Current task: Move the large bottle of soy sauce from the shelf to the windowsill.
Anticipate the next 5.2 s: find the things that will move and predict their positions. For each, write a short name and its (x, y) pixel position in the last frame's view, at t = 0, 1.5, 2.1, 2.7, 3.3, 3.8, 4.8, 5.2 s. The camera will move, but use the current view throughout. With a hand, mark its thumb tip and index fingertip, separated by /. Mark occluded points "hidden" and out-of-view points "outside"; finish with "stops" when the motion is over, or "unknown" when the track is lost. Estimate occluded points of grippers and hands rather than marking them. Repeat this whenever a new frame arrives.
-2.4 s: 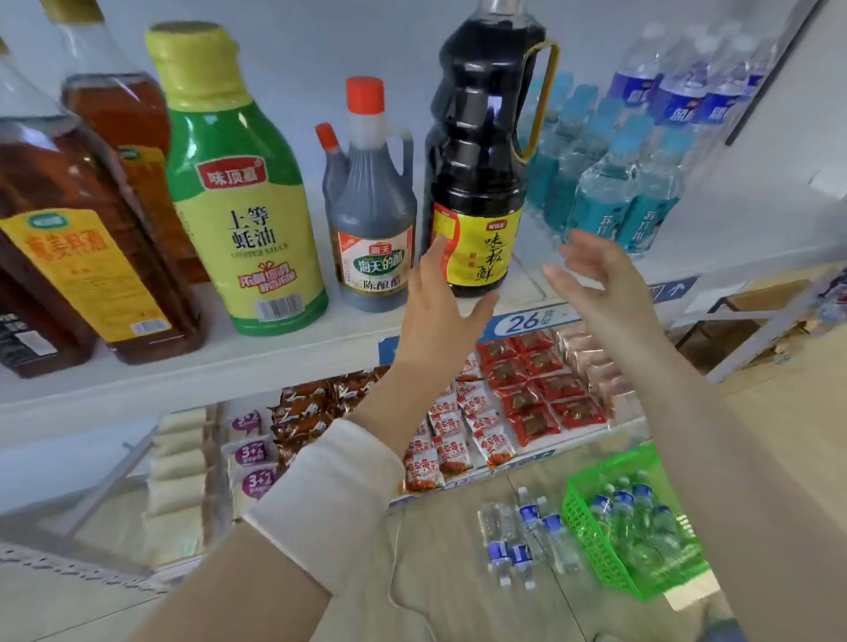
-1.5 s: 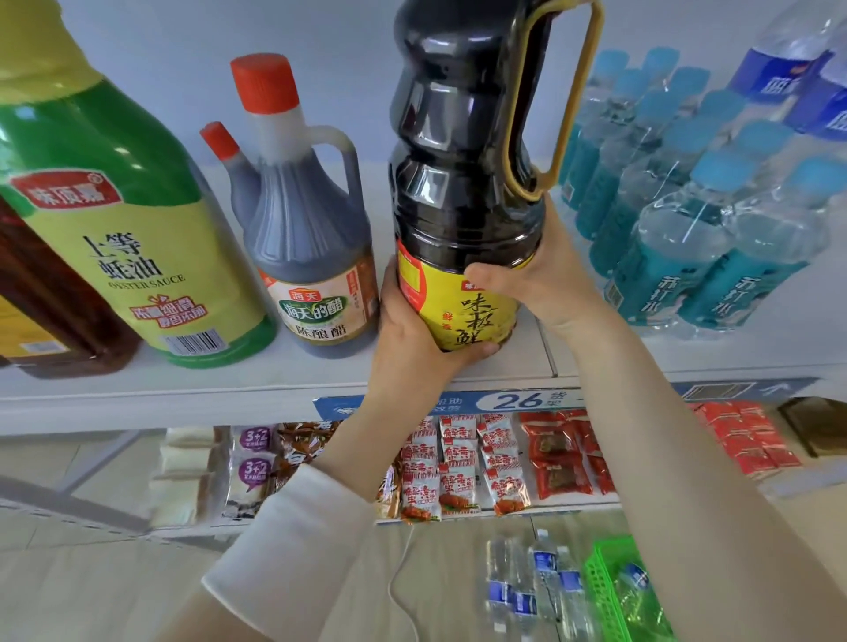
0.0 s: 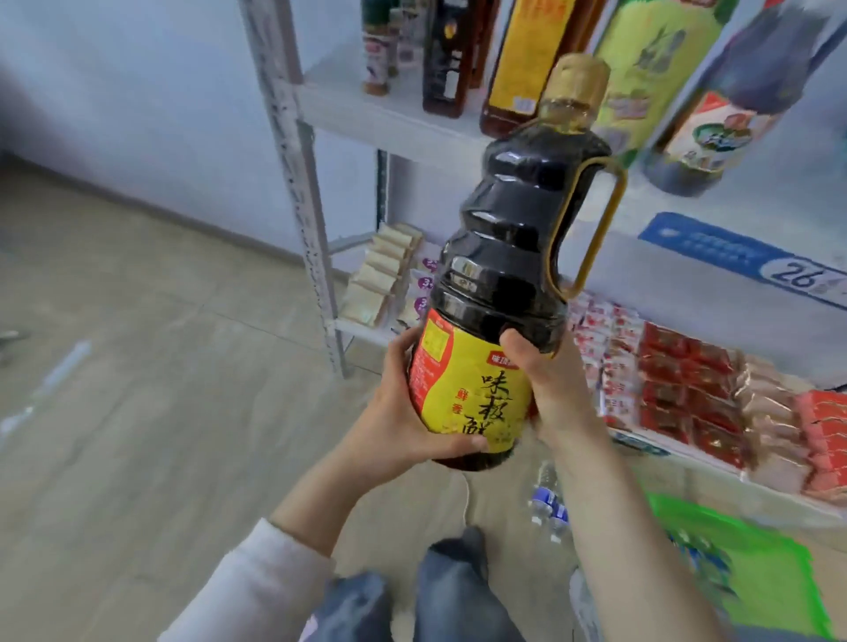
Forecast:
large dark soy sauce bottle: (510, 271) outside outside outside hidden hidden hidden hidden
left hand: (485, 442)/(433, 327) outside outside outside unknown
right hand: (492, 337)/(496, 294) outside outside outside unknown

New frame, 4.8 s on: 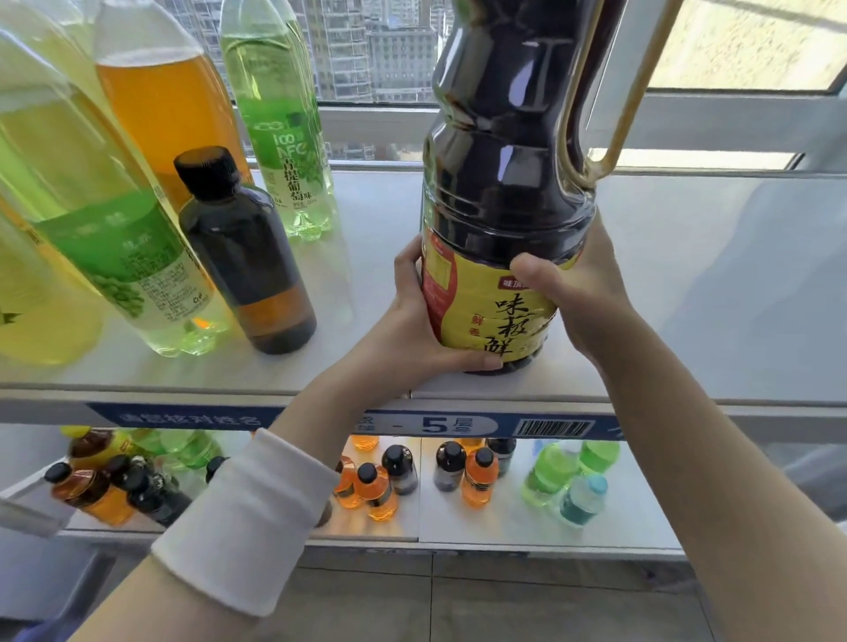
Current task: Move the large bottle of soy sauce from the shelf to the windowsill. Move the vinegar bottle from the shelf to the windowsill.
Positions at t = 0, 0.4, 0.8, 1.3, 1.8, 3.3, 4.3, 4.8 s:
large dark soy sauce bottle: (510, 179) (507, 174) (518, 170) (518, 174) (467, 315) hidden hidden hidden
left hand: (498, 353)/(440, 239) (439, 236)/(440, 212) (442, 247)/(456, 221) (454, 275)/(428, 235) (472, 577)/(476, 481) unknown
right hand: (494, 256)/(515, 194) (545, 236)/(516, 219) (560, 245)/(525, 236) (532, 305)/(563, 246) (540, 621)/(637, 574) unknown

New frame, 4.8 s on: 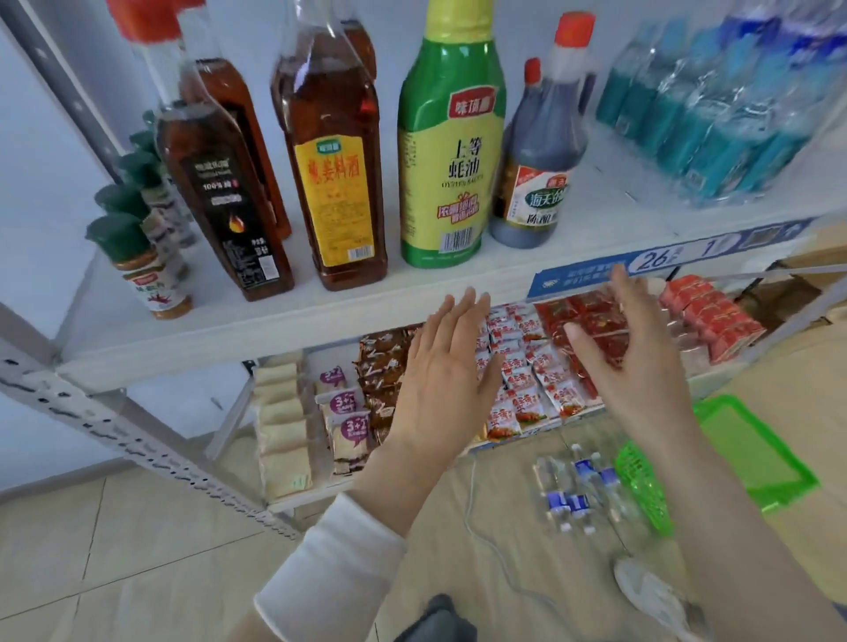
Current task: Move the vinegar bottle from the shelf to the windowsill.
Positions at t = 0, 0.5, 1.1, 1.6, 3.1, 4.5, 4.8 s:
red-capped vinegar bottle: (543, 152) (543, 152) (498, 164) (542, 181) outside hidden hidden
left hand: (494, 351)/(481, 292) (546, 260)/(501, 213) (552, 235)/(483, 198) (605, 260)/(527, 216) outside unknown
right hand: (567, 325)/(611, 263) (580, 175)/(605, 131) (547, 167)/(522, 126) (601, 176)/(583, 132) unknown

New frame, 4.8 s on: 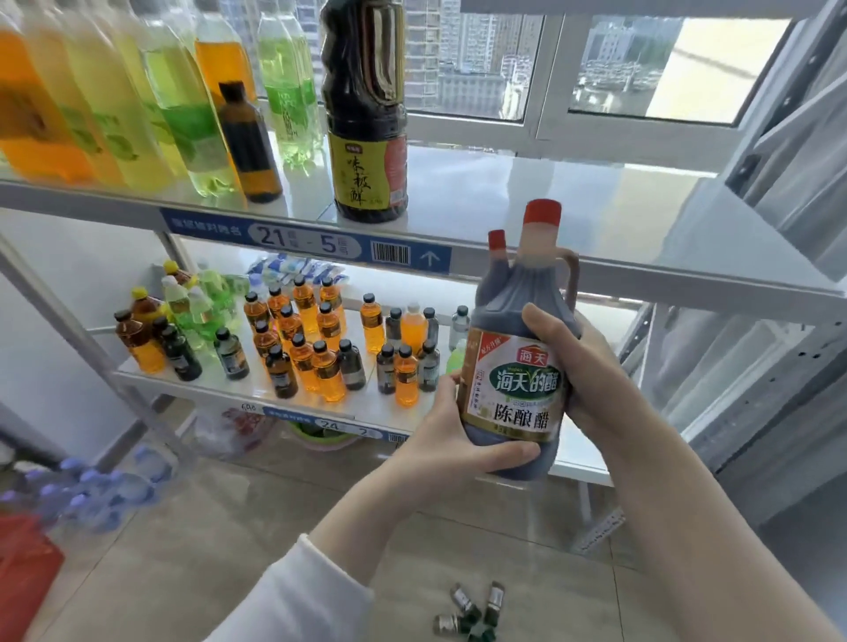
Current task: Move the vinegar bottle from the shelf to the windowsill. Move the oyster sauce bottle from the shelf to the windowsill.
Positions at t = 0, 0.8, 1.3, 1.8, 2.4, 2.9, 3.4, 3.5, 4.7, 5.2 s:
red-capped vinegar bottle: (521, 351) (441, 135) (447, 130) (423, 126) (422, 128) (425, 152) hidden hidden hidden hidden
left hand: (537, 448)/(490, 374) (459, 216)/(442, 192) (457, 219)/(440, 182) (416, 218)/(407, 190) (417, 219)/(405, 188) (450, 281)/(451, 249) outside outside unknown
right hand: (520, 314)/(511, 306) (446, 119)/(447, 133) (444, 137)/(466, 118) (423, 142)/(445, 113) (422, 151)/(453, 114) (510, 284)/(560, 244) outside outside unknown

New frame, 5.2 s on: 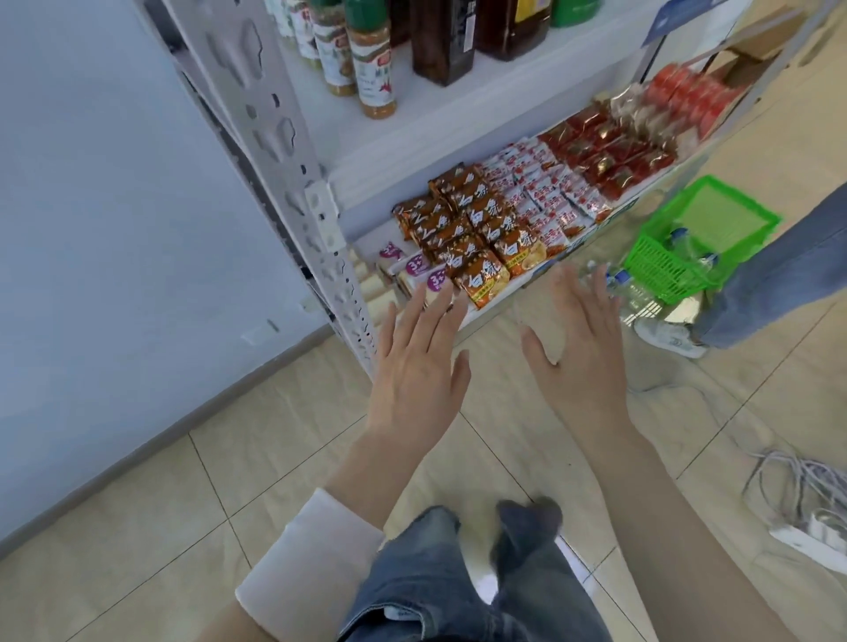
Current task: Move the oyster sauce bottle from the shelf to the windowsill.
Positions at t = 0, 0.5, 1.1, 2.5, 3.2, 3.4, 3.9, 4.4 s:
green oyster sauce bottle: (576, 11) (576, 11) (576, 11) outside (481, 391) (426, 610) outside outside
left hand: (459, 352)/(458, 293) (637, 162)/(621, 109) (648, 16)/outside outside (708, 417)/(586, 478) (677, 641)/outside outside outside
right hand: (523, 321)/(556, 262) (706, 118)/(742, 45) outside outside (722, 401)/(579, 404) outside outside unknown

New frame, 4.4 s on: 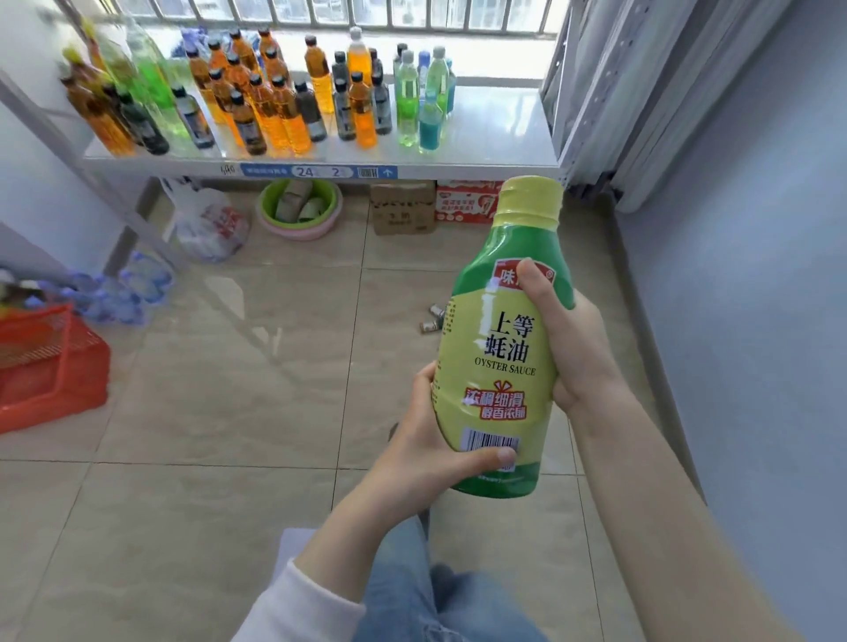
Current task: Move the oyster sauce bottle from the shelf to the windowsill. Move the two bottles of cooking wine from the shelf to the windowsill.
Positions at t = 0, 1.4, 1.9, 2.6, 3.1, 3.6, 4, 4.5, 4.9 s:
green oyster sauce bottle: (506, 342) outside outside outside outside outside outside outside outside
left hand: (513, 458)/(461, 365) outside outside outside outside outside outside outside (455, 61)/(466, 24)
right hand: (510, 269)/(503, 282) outside outside outside outside outside outside outside (483, 61)/(510, 26)

